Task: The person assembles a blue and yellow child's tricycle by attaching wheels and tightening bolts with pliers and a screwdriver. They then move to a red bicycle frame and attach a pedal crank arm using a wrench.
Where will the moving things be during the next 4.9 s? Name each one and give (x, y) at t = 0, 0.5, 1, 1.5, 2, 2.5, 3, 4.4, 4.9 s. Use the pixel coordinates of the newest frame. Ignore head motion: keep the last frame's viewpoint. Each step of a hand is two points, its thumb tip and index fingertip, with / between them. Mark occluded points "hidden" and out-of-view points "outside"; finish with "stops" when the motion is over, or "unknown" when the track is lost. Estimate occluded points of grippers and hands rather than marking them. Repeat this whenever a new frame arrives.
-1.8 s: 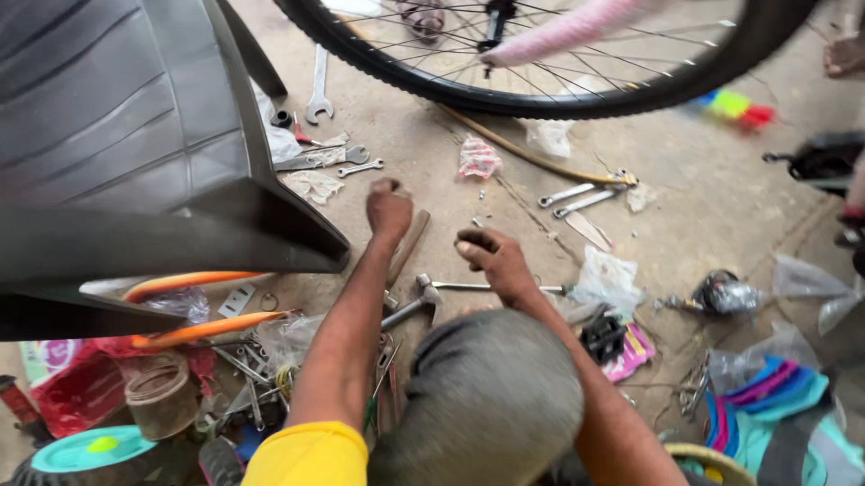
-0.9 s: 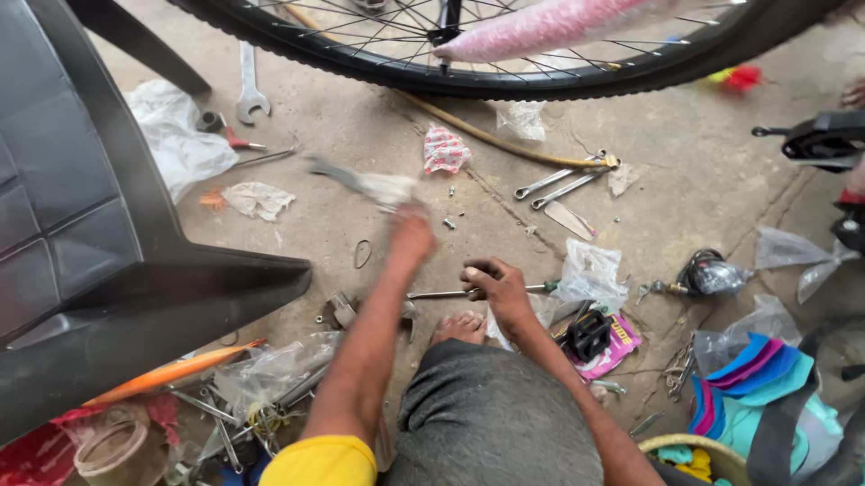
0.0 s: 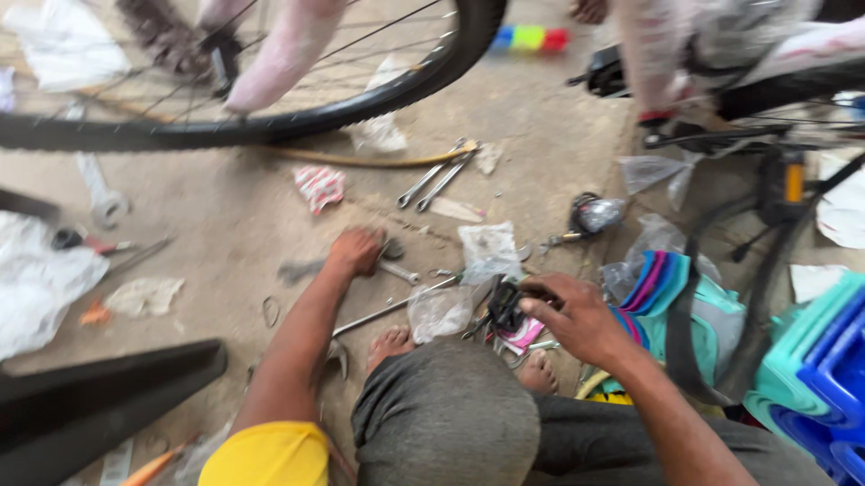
long flat steel pedal wrench: (338, 262) (468, 190) outside outside outside outside (830, 179) (604, 158) (829, 175)
black bicycle pedal on crank arm: (784, 184) (784, 184) (784, 184) (784, 184) (775, 189) (748, 195) (669, 198) (527, 203) (706, 192)
left hand: (376, 253)/(377, 236) (465, 209)/(464, 203) outside (605, 227)/(590, 182) (673, 215)/(659, 221) (669, 223)/(662, 228) (634, 213)/(618, 211) (488, 200)/(478, 196) (639, 198)/(629, 194)
right hand: (526, 306)/(527, 287) (532, 278)/(541, 237) (728, 223)/(740, 214) outside outside/(851, 159) outside/(822, 168) (806, 164)/(777, 167) (569, 144)/(562, 147) (817, 182)/(807, 162)

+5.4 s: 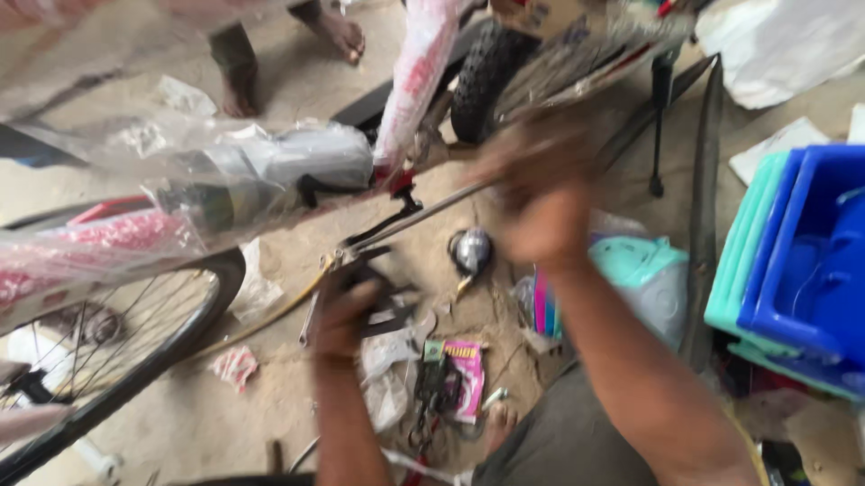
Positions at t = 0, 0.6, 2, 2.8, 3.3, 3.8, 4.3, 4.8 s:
long flat steel pedal wrench: (466, 193) (440, 219) (279, 307) (550, 134) (323, 270) (318, 248) (351, 229) (353, 255)
black bicycle pedal on crank arm: (368, 297) (419, 263) (468, 222) (468, 226) (458, 224) (457, 223) (454, 218) (447, 233)
left hand: (373, 276)/(381, 262) (425, 241)/(418, 246) (458, 205)/(460, 196) (456, 212)/(456, 207) (449, 211)/(450, 210) (432, 384)/(426, 352) (320, 253)/(312, 277) (332, 279)/(326, 270)
right hand: (574, 139)/(529, 136) (431, 206)/(434, 209) (231, 357)/(229, 343) (642, 52)/(622, 68) (251, 312)/(250, 284) (313, 262)/(299, 203) (452, 209)/(462, 201) (445, 229)/(447, 233)

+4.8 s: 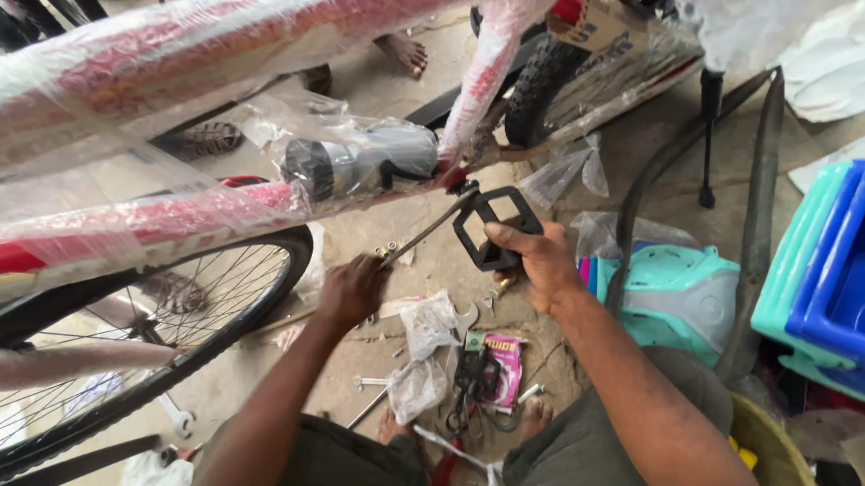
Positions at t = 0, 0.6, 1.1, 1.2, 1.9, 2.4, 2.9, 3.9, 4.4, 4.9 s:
long flat steel pedal wrench: (406, 248) (457, 212) (454, 248) (465, 235) (502, 211) (512, 231) (510, 208) (492, 193) (500, 189) (500, 205)
black bicycle pedal on crank arm: (496, 227) (552, 189) (544, 218) (545, 214) (571, 180) (579, 206) (580, 180) (573, 172) (572, 172) (572, 182)
left hand: (386, 269)/(381, 260) (445, 239)/(433, 237) (452, 261)/(445, 258) (461, 250)/(454, 246) (492, 236)/(480, 238) (505, 244)/(503, 235) (506, 231)/(491, 235) (463, 223)/(462, 221) (475, 219)/(473, 205) (492, 233)/(479, 233)
right hand: (493, 226)/(494, 231) (534, 199)/(545, 185) (539, 225)/(547, 218) (536, 223)/(542, 213) (572, 203)/(582, 179) (571, 224)/(588, 204) (565, 194)/(581, 169) (561, 189)/(583, 165) (556, 184)/(582, 159) (559, 191)/(581, 170)

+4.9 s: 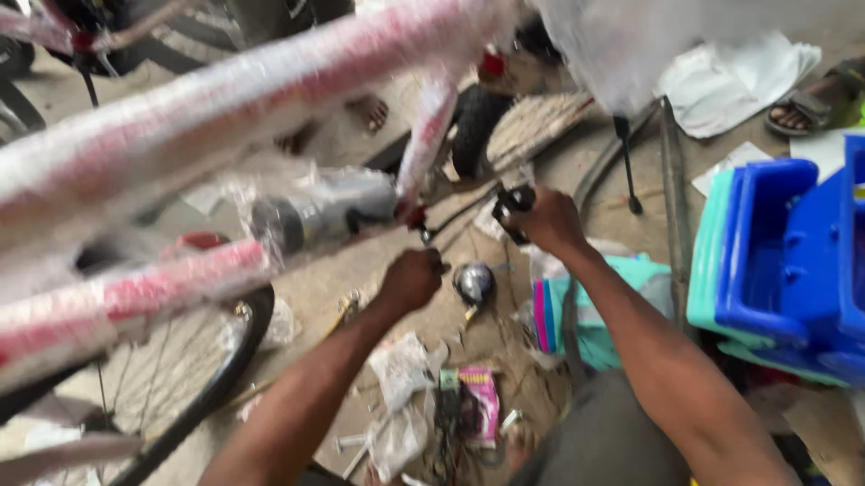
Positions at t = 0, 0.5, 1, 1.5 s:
long flat steel pedal wrench: (453, 240) (452, 251) (446, 242) (409, 340)
black bicycle pedal on crank arm: (515, 212) (522, 229) (515, 189) hidden
left hand: (449, 268)/(437, 269) (452, 270)/(446, 261) (439, 274)/(427, 272) (421, 357)/(404, 343)
right hand: (505, 221)/(521, 200) (514, 236)/(530, 223) (505, 200)/(526, 176) (484, 189)/(486, 161)

